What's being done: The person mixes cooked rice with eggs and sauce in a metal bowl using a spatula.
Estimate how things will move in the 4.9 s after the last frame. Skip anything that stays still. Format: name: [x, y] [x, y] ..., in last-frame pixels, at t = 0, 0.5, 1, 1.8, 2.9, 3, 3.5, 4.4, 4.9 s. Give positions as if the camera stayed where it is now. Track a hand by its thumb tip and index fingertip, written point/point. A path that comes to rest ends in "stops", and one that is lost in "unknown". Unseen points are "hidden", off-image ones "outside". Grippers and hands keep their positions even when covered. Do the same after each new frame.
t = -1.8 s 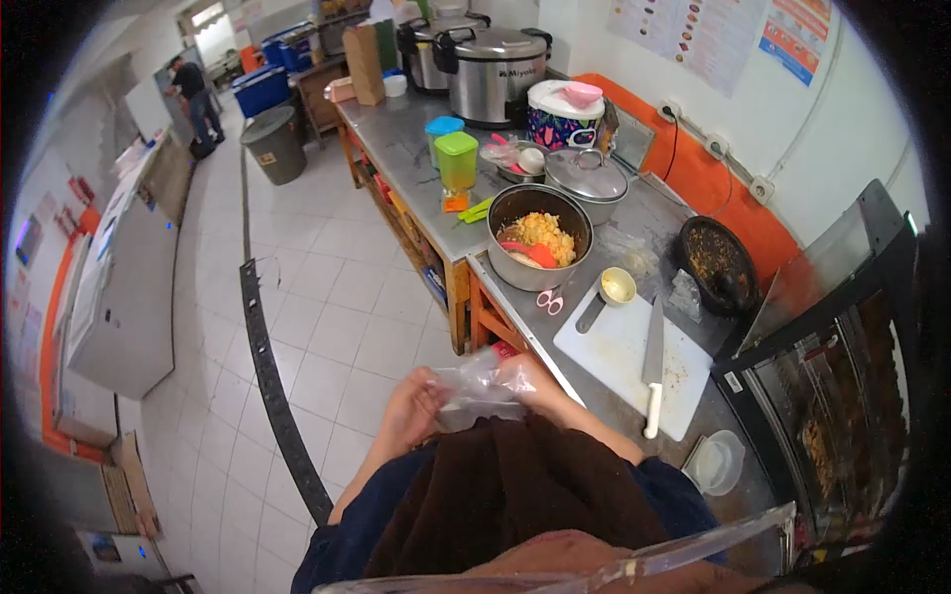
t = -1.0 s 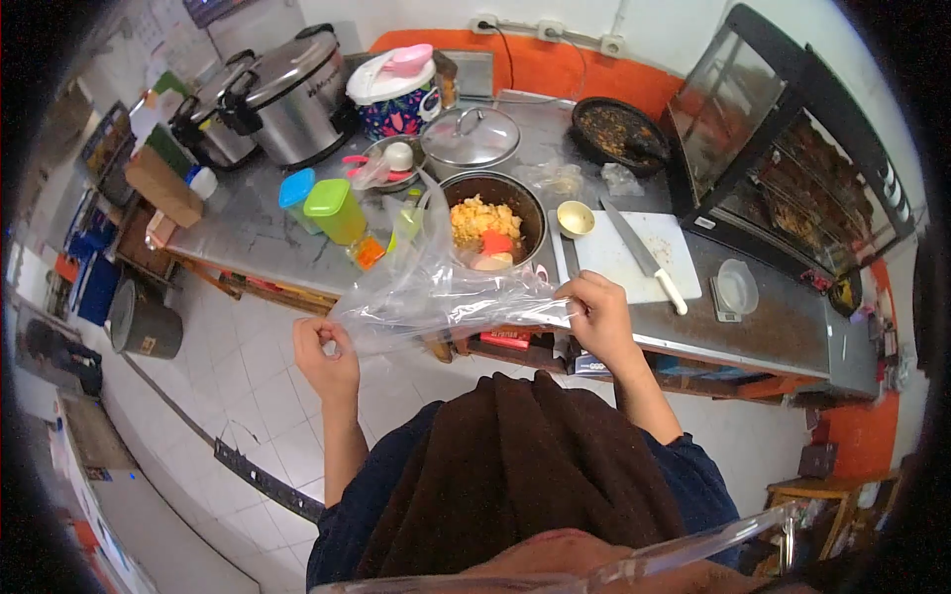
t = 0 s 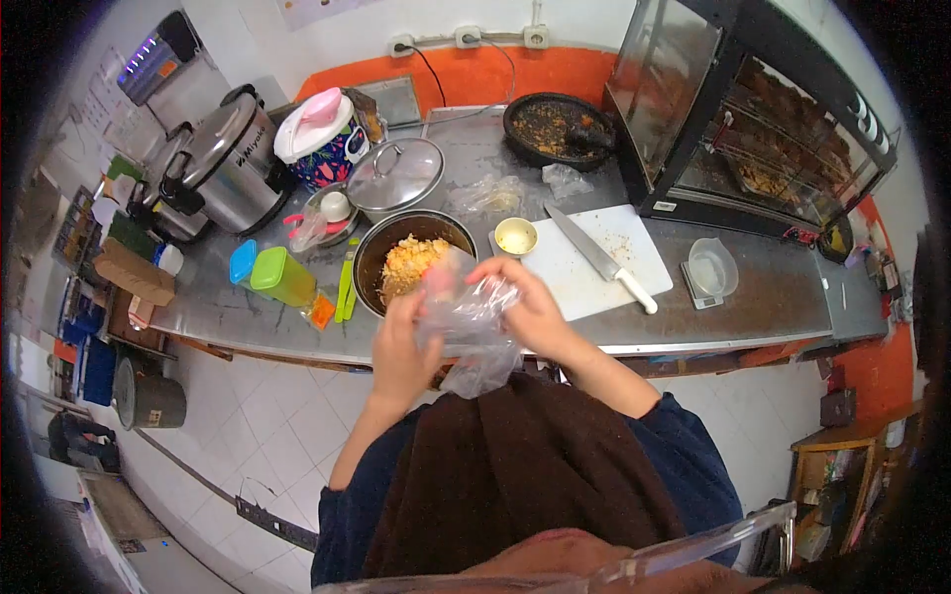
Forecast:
clear plastic bag: [473, 324] [481, 333] [582, 326] [560, 303] [554, 281] stops
dark metal mixing bowl: [413, 261] [413, 261] [413, 261] [413, 261] [411, 279] [405, 277] [402, 270] [423, 274] [427, 278]
red rice spatula: [437, 279] [437, 279] [437, 279] [437, 279] [439, 276] [444, 280] [427, 293] [525, 269] [579, 270]
scrambled eggs: [413, 261] [413, 261] [413, 261] [413, 261] [413, 261] [413, 261] [400, 282] [507, 254] [548, 282]
left hand: [415, 322]/[414, 292] [392, 298]/[386, 292] [507, 366]/[508, 359] [500, 311]/[507, 310] [363, 301]/[361, 283] [363, 293]/[357, 263] [354, 278]/[361, 259] [372, 291]/[369, 278] [374, 293]/[366, 281]
right hand: [486, 297]/[476, 279] [571, 334]/[556, 327] [655, 296]/[646, 280] [609, 280]/[611, 261] [440, 276]/[445, 280] [439, 277]/[445, 282] [410, 285]/[426, 297] [533, 272]/[539, 284] [588, 292]/[594, 285]

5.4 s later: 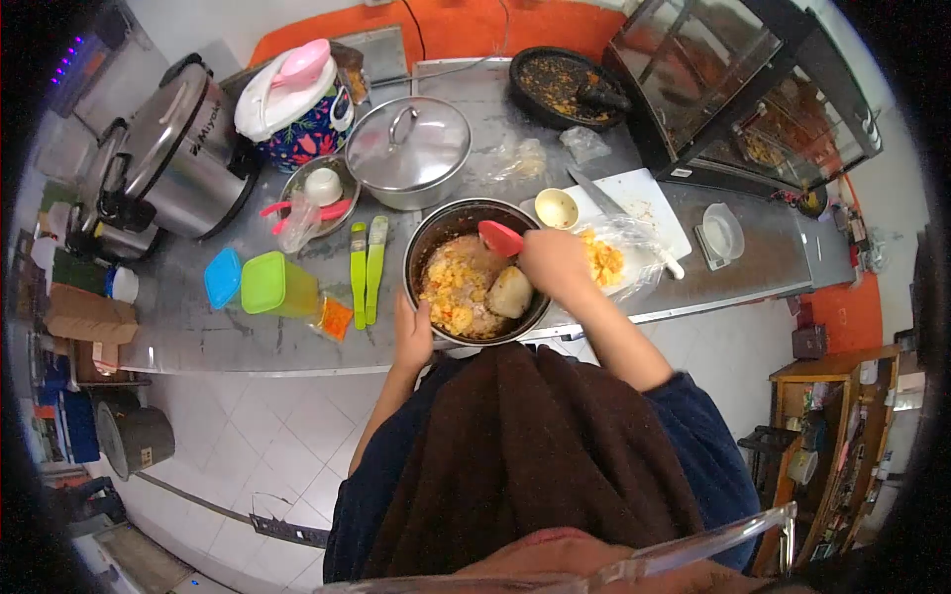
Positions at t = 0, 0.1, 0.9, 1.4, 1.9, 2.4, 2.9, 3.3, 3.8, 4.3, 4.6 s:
red rice spatula: [504, 239] [485, 235] [466, 279] [484, 321] [446, 299] [528, 273] [615, 255] [473, 250] [470, 269] [501, 304] [510, 278]
left hand: [423, 301]/[413, 278] [424, 304]/[414, 277] [420, 319]/[412, 281] [428, 326]/[414, 291] [427, 322]/[408, 289] [414, 303]/[398, 279] [406, 306]/[391, 284] [417, 319]/[402, 292] [424, 324]/[408, 295] [430, 313]/[415, 285] [431, 313]/[415, 283]
right hand: [528, 254]/[537, 253] [495, 255]/[500, 256] [494, 310]/[495, 298] [501, 332]/[512, 338] [455, 313]/[459, 316] [555, 292]/[548, 292] [633, 285]/[634, 267] [508, 276]/[504, 264] [510, 293]/[497, 267] [534, 319]/[537, 324] [531, 304]/[536, 307]

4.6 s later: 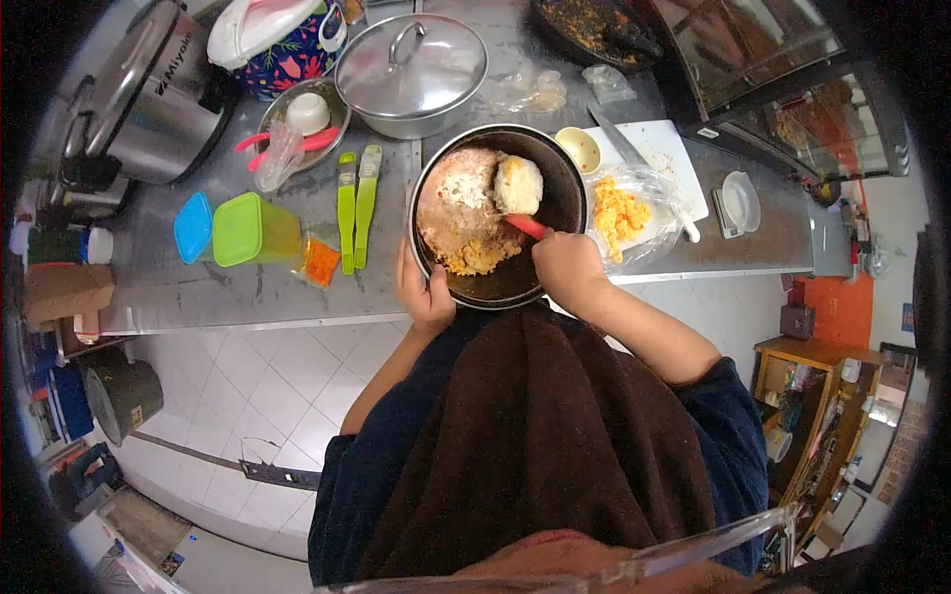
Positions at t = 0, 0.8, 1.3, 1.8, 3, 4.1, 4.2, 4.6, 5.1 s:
dark metal mixing bowl: [498, 217] [505, 213] [506, 214] [485, 205] [518, 222] [496, 209] [496, 209] [488, 202] [487, 203]
red rice spatula: [526, 226] [449, 243] [492, 190] [648, 217] [457, 259] [667, 201] [631, 189] [509, 205] [492, 239]
left hand: [436, 266]/[417, 230] [444, 265]/[422, 230] [445, 261]/[424, 227] [421, 251]/[408, 222] [459, 273]/[437, 236] [442, 258]/[417, 229] [441, 257]/[416, 229] stops
right hand: [549, 258]/[554, 262] [472, 277]/[479, 283] [538, 219]/[525, 224] [659, 255]/[665, 237] [495, 288]/[508, 289] [679, 243]/[684, 223] [663, 239]/[664, 215] [537, 222]/[540, 224] [525, 236]/[529, 239]

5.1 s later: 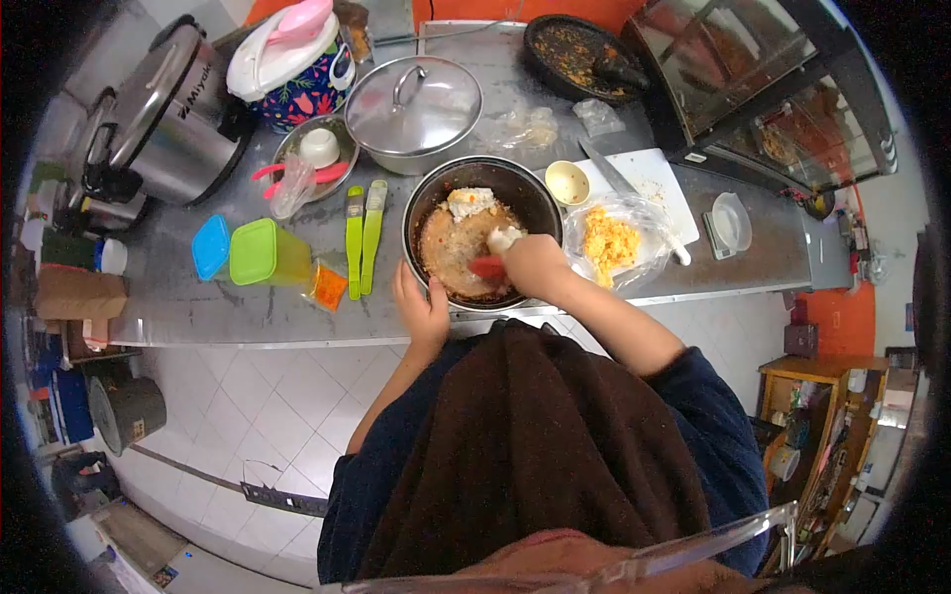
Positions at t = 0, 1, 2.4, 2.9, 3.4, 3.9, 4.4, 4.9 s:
clear plastic bag: [617, 241] [628, 235] [404, 40] stops
red rice spatula: [489, 267] [690, 174] [518, 181] [450, 239] stops
pink rice scoop: [299, 24] [299, 24] [299, 24] [299, 24] [303, 28] [275, 94] outside [285, 25]
white rice cooker lid: [282, 52] [282, 52] [282, 52] [282, 52] [273, 50] [283, 43] outside outside
scrambled eggs: [609, 242] [607, 243] [395, 63] stops
left hand: [434, 280]/[410, 257] [588, 253]/[587, 247] [354, 328]/[348, 322] [203, 182]/[197, 166] [237, 87]/[232, 69] [246, 38]/[236, 26] [183, 57]/[184, 53] [225, 101]/[245, 102]
right hand: [517, 262]/[521, 265] [683, 221]/[690, 210] [575, 194]/[579, 211] [340, 143]/[353, 120] [298, 46]/[315, 28] [303, 81]/[313, 57] outside [303, 8]/outside

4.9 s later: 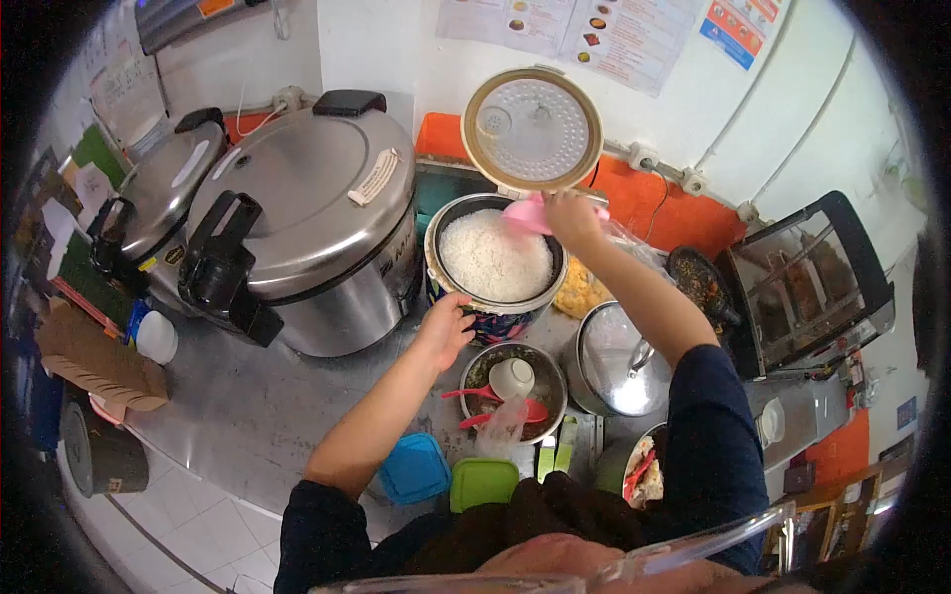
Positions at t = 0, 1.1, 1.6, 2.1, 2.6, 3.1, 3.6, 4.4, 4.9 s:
pink rice scoop: [530, 217] [524, 248] [511, 238] [483, 214] [470, 239] [515, 241] [483, 261] [504, 224] [521, 241]
left hand: [462, 292]/[471, 297] [457, 304]/[459, 310] [455, 309]/[457, 303] [459, 309]/[467, 300] [461, 315]/[462, 299] [465, 317]/[460, 305] [469, 314]/[473, 316] stops
right hand: [557, 208]/[555, 193] [546, 257]/[567, 264] [547, 233]/[520, 211] [509, 202]/[511, 199] [503, 226]/[488, 217] [556, 237]/[522, 223] [526, 273]/[497, 249] [540, 227]/[521, 205] [567, 249]/[567, 232]

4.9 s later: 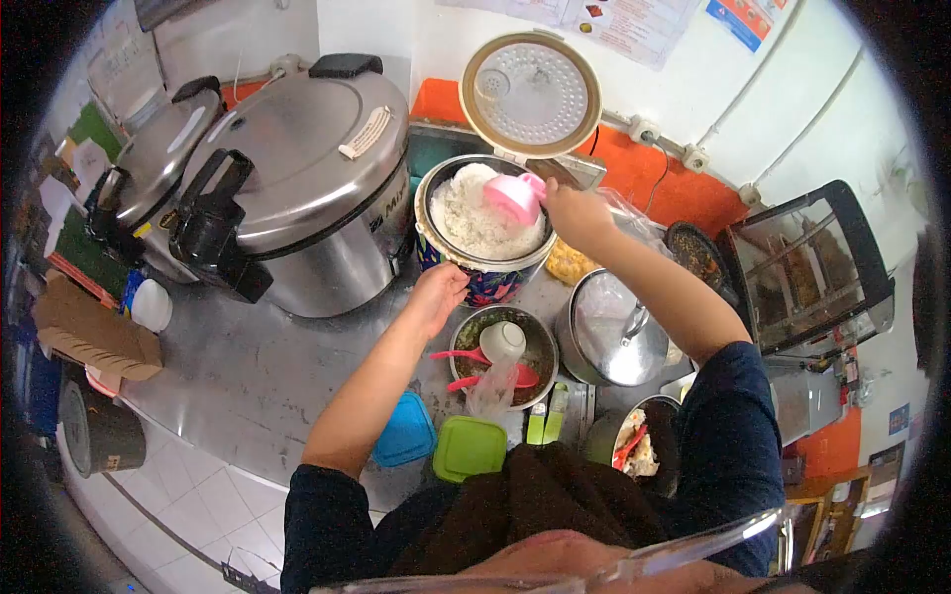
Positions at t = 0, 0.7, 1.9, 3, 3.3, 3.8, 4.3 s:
pink rice scoop: [513, 199] [480, 232] [480, 233] [690, 441] [683, 442] [675, 229] [572, 194]
white rice cooker lid: [530, 95] [530, 95] [530, 95] [516, 93] [506, 163] [491, 207] [491, 207]
left hand: [460, 269]/[458, 277] [461, 274]/[458, 268] [464, 280]/[463, 264] [515, 21]/[510, 10] [513, 26]/[490, 36] outside/[290, 571] [392, 549]/[395, 539]
right hand: [560, 210]/[561, 193] [510, 225]/[502, 214] [510, 222]/[525, 213] [698, 478]/[704, 470] [681, 479]/[693, 463] [635, 262]/[646, 241] [570, 244]/[578, 226]

